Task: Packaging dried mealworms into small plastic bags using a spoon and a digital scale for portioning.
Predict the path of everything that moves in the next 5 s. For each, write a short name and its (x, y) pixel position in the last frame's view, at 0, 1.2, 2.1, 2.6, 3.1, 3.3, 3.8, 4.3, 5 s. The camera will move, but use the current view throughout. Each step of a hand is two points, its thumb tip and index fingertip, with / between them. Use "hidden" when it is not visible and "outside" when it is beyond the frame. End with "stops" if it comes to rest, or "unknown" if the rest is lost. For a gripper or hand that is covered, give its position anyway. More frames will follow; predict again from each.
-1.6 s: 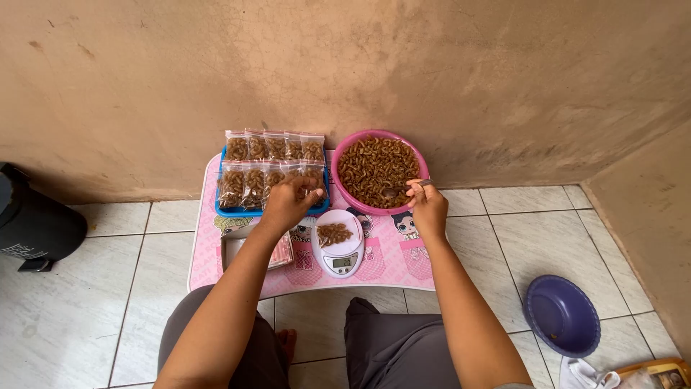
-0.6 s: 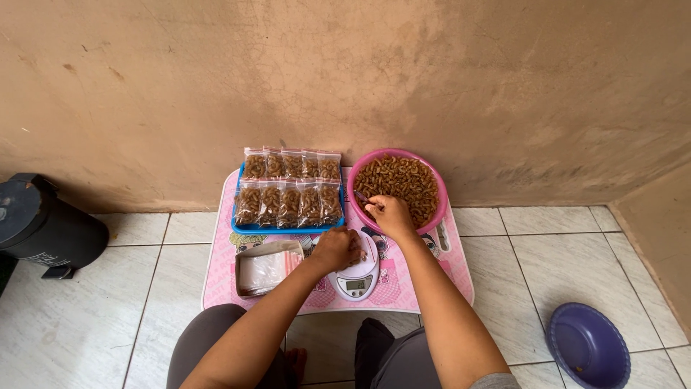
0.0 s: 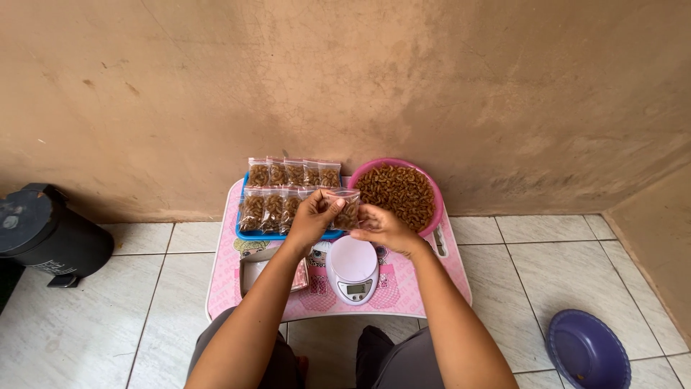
small zip bag of mealworms: (343, 210) (304, 188) (318, 193) (317, 192) (317, 192) (316, 191) (305, 193) (272, 179) (257, 177)
left hand: (342, 200)/(339, 199) (307, 173)/(306, 172) (320, 179)/(320, 177) (316, 176)/(321, 176) (309, 176)/(320, 176) (307, 174)/(317, 176) (294, 178)/(302, 180) (271, 191)/(266, 190) (252, 184)/(246, 182)
right hand: (351, 237)/(349, 213) (305, 186)/(307, 177) (323, 177)/(319, 177) (322, 176)/(319, 176) (325, 176)/(320, 174) (323, 174)/(315, 172) (313, 182)/(309, 175) (274, 177)/(280, 173) (266, 178)/(266, 175)

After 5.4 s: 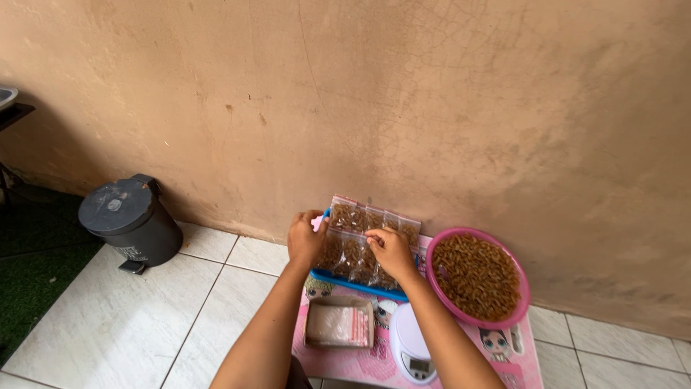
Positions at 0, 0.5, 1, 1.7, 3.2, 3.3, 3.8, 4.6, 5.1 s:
metal spoon: (444, 274) (444, 274) (444, 274) hidden hidden hidden (447, 273) (491, 291) (497, 285)
small clear zip bag: hidden (340, 323) (362, 295) (426, 281) (436, 280) (437, 281) (432, 271) (441, 280) (443, 289)
left hand: (326, 220)/(322, 216) (302, 235)/(299, 228) (326, 252)/(325, 250) (429, 267)/(431, 266) (442, 285)/(448, 265) (444, 285)/(449, 265) (446, 274)/(442, 256) (451, 286)/(443, 268) (455, 297)/(448, 277)
right hand: (370, 240)/(364, 235) (363, 327)/(354, 323) (378, 297)/(374, 292) (433, 272)/(434, 268) (443, 273)/(446, 272) (444, 271)/(446, 272) (447, 287)/(449, 272) (508, 289)/(499, 288) (527, 286)/(518, 285)

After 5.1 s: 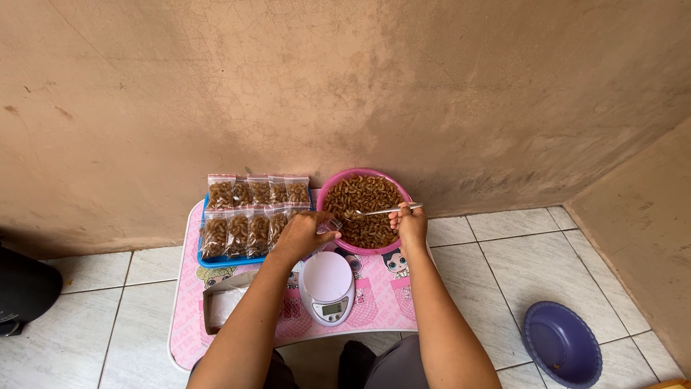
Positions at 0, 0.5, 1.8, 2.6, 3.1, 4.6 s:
right hand: (405, 204)/(399, 205) (395, 197)/(389, 199) (393, 196)/(386, 199) (386, 207)/(380, 208) (405, 206)/(397, 207) (392, 195)/(385, 198)

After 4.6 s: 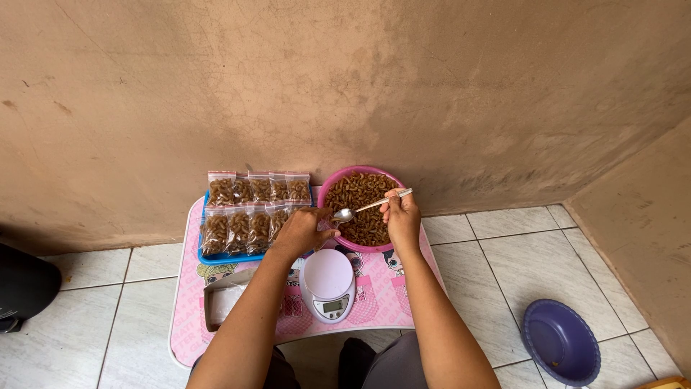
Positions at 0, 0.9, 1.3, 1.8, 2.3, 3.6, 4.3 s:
right hand: (393, 192)/(386, 196) (401, 206)/(394, 206) (405, 199)/(398, 200) (396, 195)/(388, 198) (396, 195)/(389, 198) (400, 205)/(394, 205) (394, 196)/(387, 198)

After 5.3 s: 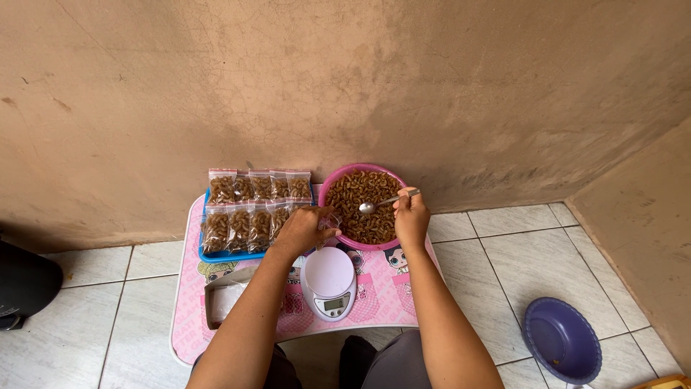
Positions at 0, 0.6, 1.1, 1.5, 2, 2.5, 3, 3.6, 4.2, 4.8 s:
metal spoon: (390, 201) (380, 210) (379, 206) (375, 204) (384, 202) (381, 210) (382, 206) (374, 205) (375, 202) (381, 212)
left hand: (336, 234)/(332, 212) (336, 234)/(331, 211) (337, 234)/(333, 212) (337, 234)/(332, 212) (337, 234)/(332, 212) (337, 235)/(331, 212) (336, 235)/(331, 211) (336, 235)/(332, 212) (336, 234)/(332, 211) (330, 217)/(325, 200)
right hand: (405, 194)/(398, 195) (402, 203)/(395, 203) (401, 195)/(394, 195) (395, 192)/(388, 195) (399, 194)/(393, 196) (398, 204)/(391, 204) (404, 198)/(398, 198) (394, 193)/(387, 196) (396, 191)/(388, 193) (396, 206)/(389, 206)

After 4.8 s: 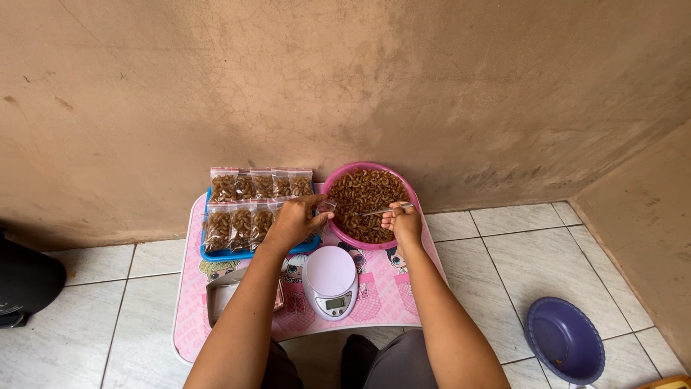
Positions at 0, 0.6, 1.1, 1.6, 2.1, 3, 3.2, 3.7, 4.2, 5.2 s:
metal spoon: (383, 211) (389, 202) (383, 201) (387, 198) (386, 208) (381, 200) (380, 201) (382, 200) (385, 198) (394, 232)
small clear zip bag: (324, 216) (335, 224) (334, 225) (332, 223) (323, 214) (334, 223) (333, 223) (333, 223) (333, 223) (326, 259)
left hand: (332, 216)/(327, 199) (345, 229)/(339, 211) (346, 229)/(340, 210) (342, 225)/(337, 208) (329, 213)/(323, 199) (344, 226)/(338, 206) (344, 225)/(338, 205) (344, 225)/(338, 204) (343, 225)/(338, 207) (339, 250)/(333, 240)
right hand: (398, 205)/(391, 205) (413, 193)/(407, 195) (405, 190)/(397, 193) (406, 191)/(399, 192) (400, 202)/(393, 202) (403, 191)/(396, 192) (402, 190)/(395, 193) (404, 190)/(397, 192) (408, 189)/(400, 191) (417, 221)/(410, 223)

